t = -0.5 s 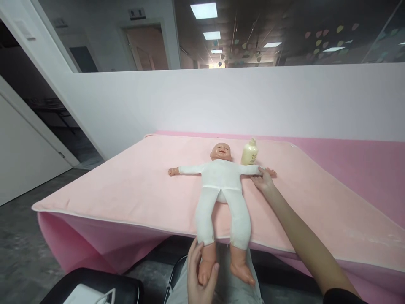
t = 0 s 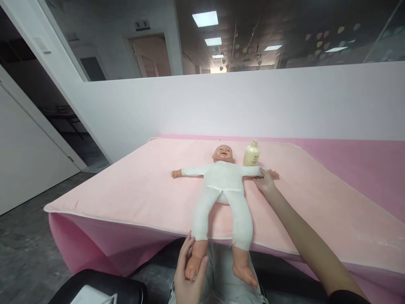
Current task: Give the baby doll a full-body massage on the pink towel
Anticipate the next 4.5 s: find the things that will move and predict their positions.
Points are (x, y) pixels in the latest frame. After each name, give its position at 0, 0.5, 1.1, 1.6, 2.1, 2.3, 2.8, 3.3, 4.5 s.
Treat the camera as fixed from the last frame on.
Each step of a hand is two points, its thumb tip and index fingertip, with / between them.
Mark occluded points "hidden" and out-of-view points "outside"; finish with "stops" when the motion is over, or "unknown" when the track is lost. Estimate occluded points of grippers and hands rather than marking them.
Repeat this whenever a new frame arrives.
left hand: (203, 254)/(193, 240) (202, 215)/(198, 200) (215, 254)/(216, 237) (204, 185)/(205, 189) (196, 163)/(200, 160) (200, 162)/(200, 158) (205, 167)/(206, 163) (204, 168)/(203, 161) (204, 165)/(203, 173)
right hand: (259, 169)/(259, 168) (255, 167)/(265, 161) (253, 168)/(264, 160) (247, 170)/(254, 163) (240, 173)/(239, 164) (238, 170)/(237, 164) (234, 166)/(234, 166) (239, 174)/(236, 167) (238, 168)/(238, 171)

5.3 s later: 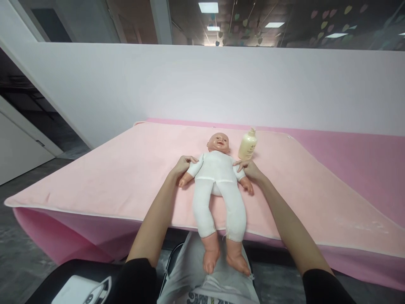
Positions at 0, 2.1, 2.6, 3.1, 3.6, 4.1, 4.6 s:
left hand: (197, 165)/(196, 164) (199, 156)/(197, 164) (200, 163)/(200, 159) (197, 160)/(198, 161) (198, 155)/(196, 163) (200, 163)/(200, 159) (199, 159)/(199, 161)
right hand: (240, 171)/(239, 172) (233, 160)/(233, 164) (237, 170)/(235, 165) (235, 163)/(233, 162) (234, 160)/(233, 163) (236, 169)/(235, 166) (234, 165)/(234, 162)

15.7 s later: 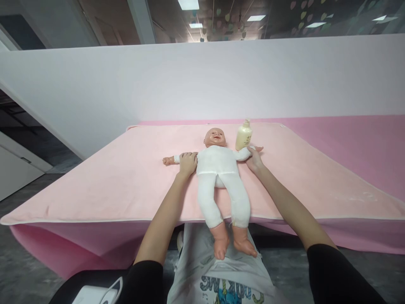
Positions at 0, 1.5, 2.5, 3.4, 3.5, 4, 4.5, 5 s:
left hand: (196, 157)/(198, 155) (196, 156)/(199, 149) (210, 176)/(210, 169) (207, 204)/(205, 188) (211, 181)/(208, 166) (214, 213)/(209, 190) (213, 177)/(211, 162) (204, 228)/(198, 207)
right hand: (247, 147)/(248, 146) (247, 147)/(248, 145) (234, 158)/(227, 149) (240, 154)/(243, 150) (236, 155)/(235, 149) (237, 155)/(236, 150) (232, 159)/(228, 154) (239, 152)/(241, 148)

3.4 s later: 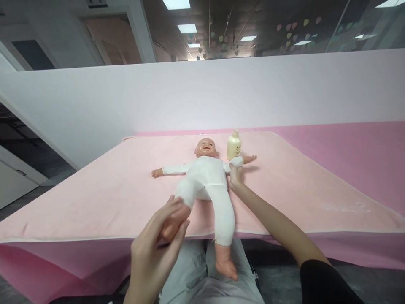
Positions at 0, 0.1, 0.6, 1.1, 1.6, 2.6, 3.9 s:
left hand: (185, 221)/(182, 204) (192, 195)/(190, 179) (194, 230)/(188, 205) (197, 190)/(196, 175) (182, 248)/(178, 224) (182, 231)/(179, 216) (178, 227)/(174, 212)
right hand: (230, 164)/(234, 159) (226, 166)/(226, 159) (227, 165)/(226, 160) (221, 169)/(218, 164) (230, 163)/(232, 158) stops

